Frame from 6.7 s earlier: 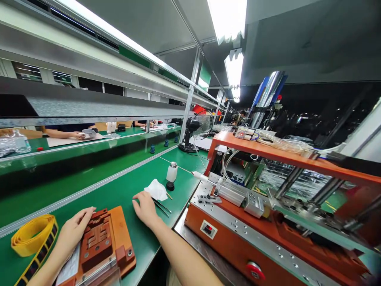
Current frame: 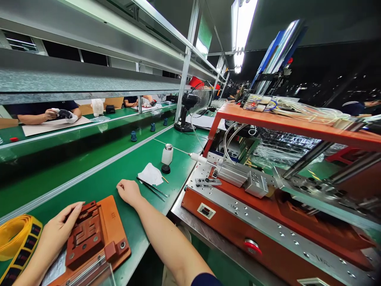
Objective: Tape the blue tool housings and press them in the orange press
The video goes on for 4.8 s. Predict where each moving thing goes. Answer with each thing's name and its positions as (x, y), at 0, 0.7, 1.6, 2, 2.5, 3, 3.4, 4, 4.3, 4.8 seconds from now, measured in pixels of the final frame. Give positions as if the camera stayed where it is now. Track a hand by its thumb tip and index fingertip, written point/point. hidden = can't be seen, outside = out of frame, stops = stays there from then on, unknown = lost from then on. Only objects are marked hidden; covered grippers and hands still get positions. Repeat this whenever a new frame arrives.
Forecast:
blue tool housing: (133, 136) (133, 136) (133, 136) (133, 136) (133, 136) (133, 136) (133, 136) (133, 136) (121, 141) (108, 147)
right hand: (118, 187)/(116, 189) (119, 187)/(116, 188) (119, 180)/(117, 182) (117, 180)/(117, 182) (117, 181)/(117, 183) (120, 182)/(117, 184) (121, 186)/(119, 188) (123, 157)/(122, 157) (123, 141)/(123, 135) (113, 147)/(115, 143)

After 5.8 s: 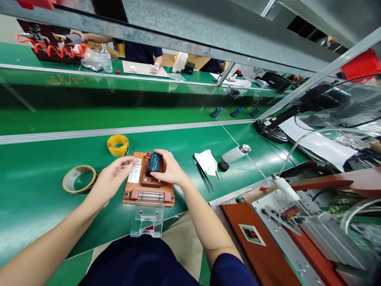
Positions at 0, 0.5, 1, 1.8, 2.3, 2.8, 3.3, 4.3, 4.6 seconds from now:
black tweezers: (203, 173) (203, 173) (202, 169) (184, 146) (139, 135) (174, 144) (176, 149) (173, 148) (173, 148)
yellow roll of label tape: (102, 163) (102, 163) (102, 163) (104, 172) (104, 179) (98, 174) (97, 169) stops
clear hinged jig lid: (147, 220) (150, 216) (152, 181) stops
left hand: (133, 165)/(134, 159) (123, 218)/(138, 220) (145, 162)/(146, 158) (118, 150)/(113, 146) (112, 157)/(109, 156) (128, 151)/(118, 151) (142, 179)/(143, 171) (146, 199)/(154, 186) (147, 199)/(154, 186)
right hand: (151, 174)/(152, 150) (185, 165)/(181, 162) (207, 176)/(206, 177) (173, 147)/(171, 146) (128, 140)/(131, 140) (163, 148)/(164, 150) (166, 155)/(166, 156) stops

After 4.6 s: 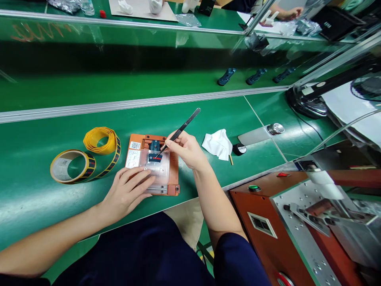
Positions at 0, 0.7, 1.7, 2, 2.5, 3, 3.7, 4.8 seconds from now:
blue tool housing: (155, 151) (155, 151) (155, 151) (155, 151) (154, 154) (178, 160) (183, 170) (245, 194)
black tweezers: (179, 131) (178, 129) (196, 161) stops
clear hinged jig lid: (154, 170) (154, 170) (149, 211) stops
left hand: (147, 190)/(154, 179) (156, 190)/(160, 164) (137, 220)/(156, 225) (137, 219)/(156, 224) (141, 237)/(152, 227) (176, 147)/(174, 134) (188, 151)/(187, 148) (248, 214)/(226, 177)
right hand: (165, 142)/(167, 141) (166, 138)/(167, 138) (161, 169)/(152, 162) (161, 162)/(152, 156) (148, 165)/(158, 153) (174, 178)/(180, 158) (199, 160)/(171, 171) (227, 207)/(265, 191)

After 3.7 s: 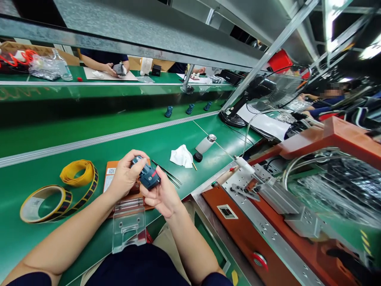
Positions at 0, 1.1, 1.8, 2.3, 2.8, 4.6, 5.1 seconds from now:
blue tool housing: (147, 173) (197, 182) outside outside outside hidden hidden
blue tool housing: hidden outside outside outside outside (205, 230) outside
left hand: (146, 158)/(148, 158) (189, 189)/(180, 174) (355, 283)/(322, 243) outside outside (184, 233)/(192, 212) outside
right hand: (155, 164)/(141, 178) (181, 193)/(195, 173) outside outside outside (202, 223)/(196, 206) unknown

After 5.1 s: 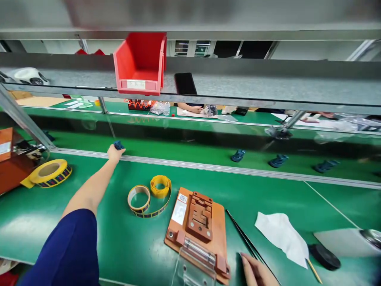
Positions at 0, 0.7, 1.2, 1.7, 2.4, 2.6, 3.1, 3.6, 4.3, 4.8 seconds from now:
blue tool housing: (238, 156) (238, 156) (234, 152) (236, 153) (212, 206) (209, 203) (207, 204) (205, 210) (201, 210) (201, 210)
black tweezers: (247, 241) (247, 241) (247, 241) (247, 241) (247, 241) (247, 241) (247, 241) (247, 241) (244, 229) (260, 249)
clear hinged jig lid: (193, 272) (193, 272) (193, 272) (193, 272) (193, 272) (193, 272) (193, 272) (193, 272) (206, 239) (201, 233)
left hand: (127, 144)/(123, 144) (151, 144)/(148, 134) (243, 157)/(243, 148) (253, 151)/(245, 149) (230, 204)/(223, 193) (227, 216)/(220, 195) (215, 204)/(209, 192) (188, 204)/(188, 201) (187, 230)/(198, 221) (192, 238)/(195, 214)

